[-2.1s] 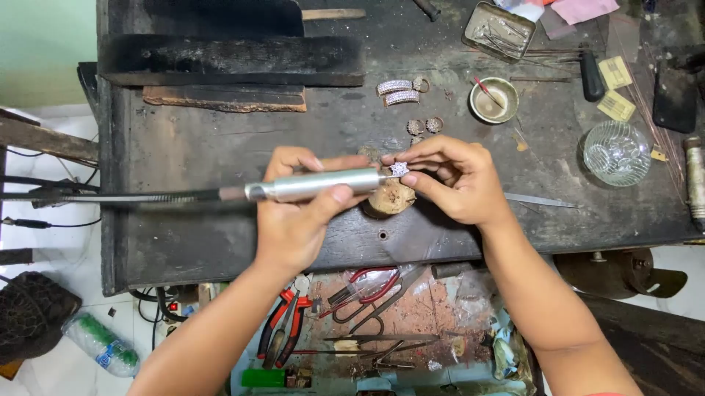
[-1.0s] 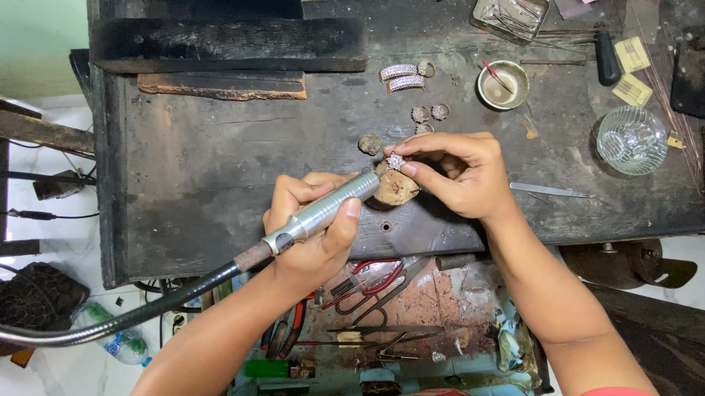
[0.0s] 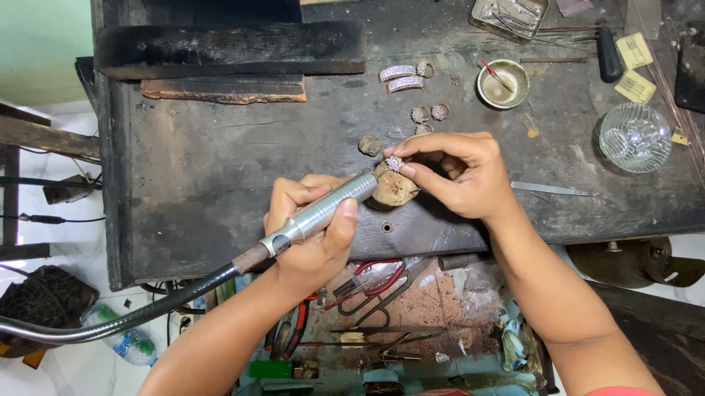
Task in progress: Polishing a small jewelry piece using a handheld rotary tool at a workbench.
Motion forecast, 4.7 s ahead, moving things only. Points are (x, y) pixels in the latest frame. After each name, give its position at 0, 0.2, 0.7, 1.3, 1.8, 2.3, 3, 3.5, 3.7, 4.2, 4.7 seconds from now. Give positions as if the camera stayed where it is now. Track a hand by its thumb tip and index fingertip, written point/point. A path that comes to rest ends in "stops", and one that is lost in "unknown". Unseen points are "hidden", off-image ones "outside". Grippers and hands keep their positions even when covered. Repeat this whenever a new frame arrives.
silver rotary tool handpiece with black flexible shaft: (322, 213) (321, 214) (324, 206) (335, 198) (328, 192) (355, 219) (324, 207) (317, 204) stops
left hand: (353, 199)/(325, 204) (354, 199)/(324, 205) (362, 197)/(330, 194) (380, 195)/(349, 182) (375, 184)/(352, 173) (391, 201)/(366, 186) (362, 199)/(338, 191) (349, 193)/(332, 189) (341, 186)/(324, 186) (351, 189)/(333, 184) (350, 188)/(332, 183)

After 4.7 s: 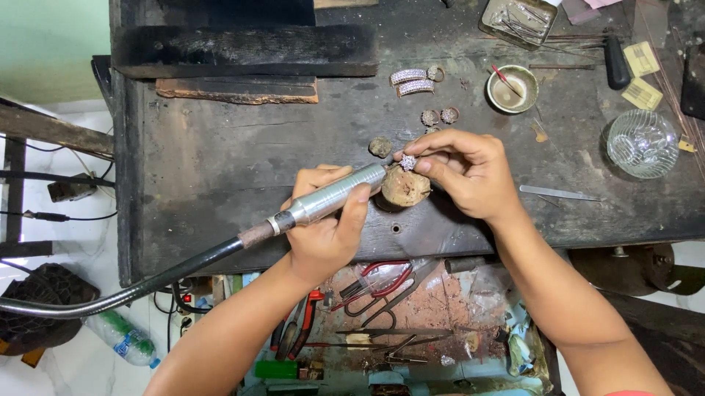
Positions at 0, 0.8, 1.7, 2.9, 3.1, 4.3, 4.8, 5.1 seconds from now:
silver rotary tool handpiece with black flexible shaft: (331, 198) (352, 191) (351, 190) (339, 208) (344, 212) (350, 215) (354, 205) (358, 185)
left hand: (363, 188)/(344, 183) (386, 187)/(363, 170) (386, 187)/(363, 170) (374, 198)/(353, 187) (378, 204)/(356, 190) (386, 202)/(365, 181) (388, 197)/(372, 177) (396, 181)/(371, 171)

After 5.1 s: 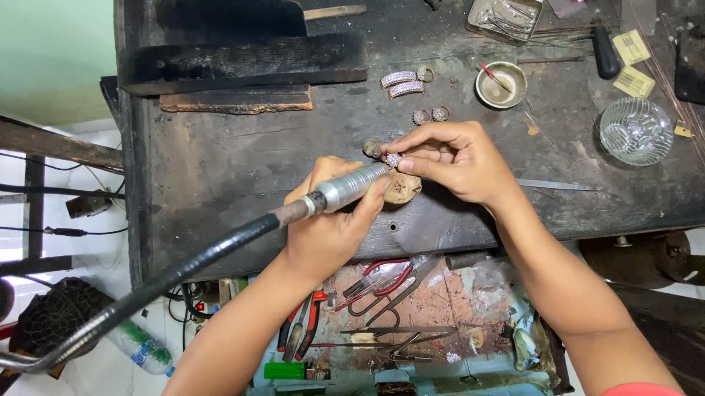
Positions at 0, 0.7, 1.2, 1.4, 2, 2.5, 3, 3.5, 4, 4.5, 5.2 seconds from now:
silver rotary tool handpiece with black flexible shaft: (347, 188) (340, 217) (370, 233) (346, 217) (346, 216) (313, 209) (324, 210) (320, 203) (325, 186) (361, 188) (323, 216)
left hand: (384, 182)/(359, 174) (374, 197)/(356, 191) (402, 204)/(376, 194) (382, 200)/(362, 194) (381, 204)/(356, 193) (345, 192)/(329, 193) (354, 194)/(337, 192) (350, 187)/(331, 191) (362, 175)/(339, 175) (387, 183)/(361, 170) (365, 200)/(340, 197)

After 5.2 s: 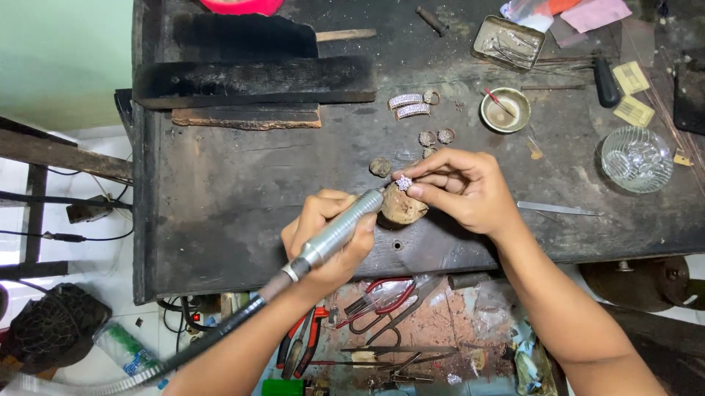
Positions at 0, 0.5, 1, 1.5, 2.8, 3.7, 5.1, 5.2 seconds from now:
silver rotary tool handpiece with black flexible shaft: (336, 232) (347, 235) (346, 236) (354, 218) (344, 231) (333, 218) (356, 243) (355, 240)
left hand: (377, 218)/(352, 214) (382, 222)/(360, 214) (381, 222)/(359, 217) (387, 214)/(363, 213) (380, 216)/(358, 213) (364, 201)/(348, 199) (386, 220)/(370, 213) (385, 218)/(369, 211)

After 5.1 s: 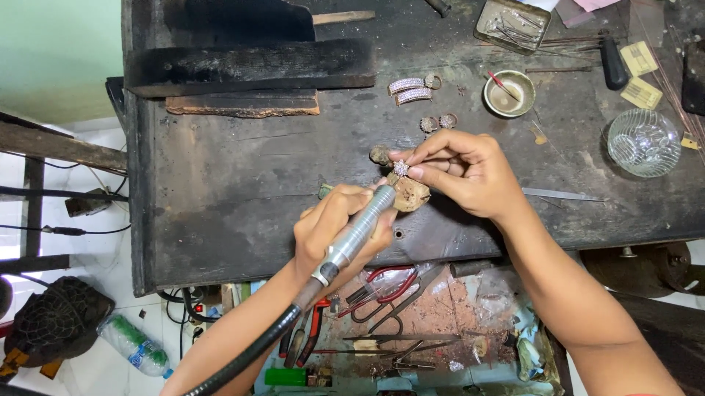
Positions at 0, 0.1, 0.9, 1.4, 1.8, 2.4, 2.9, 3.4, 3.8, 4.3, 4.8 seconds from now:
silver rotary tool handpiece with black flexible shaft: (357, 232) (355, 230) (347, 190) (373, 248) (382, 232) (339, 213) (351, 226) (324, 223) (335, 226) stops
left hand: (387, 208)/(370, 202) (386, 206)/(370, 199) (387, 184)/(358, 186) (409, 216)/(385, 208) (412, 208)/(391, 207) (381, 194)/(356, 202) (388, 211)/(364, 204) (360, 202)/(340, 204) (366, 203)/(349, 204) stops

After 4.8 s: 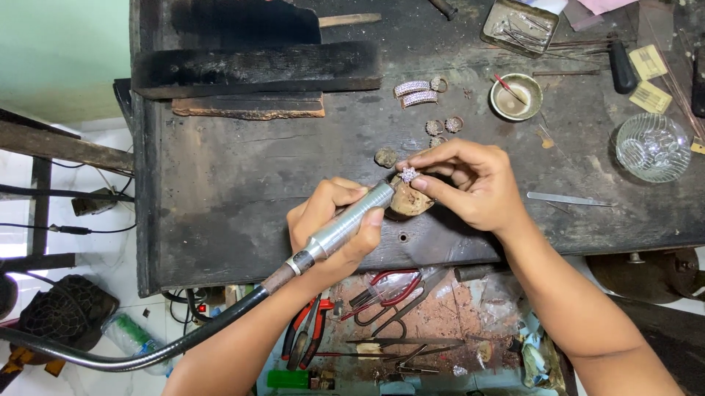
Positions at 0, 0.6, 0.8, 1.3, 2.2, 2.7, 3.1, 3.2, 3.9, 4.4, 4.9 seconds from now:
silver rotary tool handpiece with black flexible shaft: (344, 225) (344, 225) (344, 224) (345, 222) (354, 192) (349, 192) (364, 198) (372, 199) (370, 188) (387, 206) (373, 181)
left hand: (377, 207)/(360, 206) (378, 207)/(358, 206) (378, 207)/(359, 204) (378, 202)/(360, 201) (392, 185)/(365, 185) (388, 182)/(364, 182) (403, 193)/(373, 184) (408, 198)/(376, 187) (406, 186)/(371, 184) (410, 201)/(384, 194) (417, 180)/(368, 186)
right hand: (410, 184)/(412, 163) (412, 184)/(416, 159) (412, 184)/(416, 166) (412, 181)/(419, 175) (408, 181)/(424, 184) stops

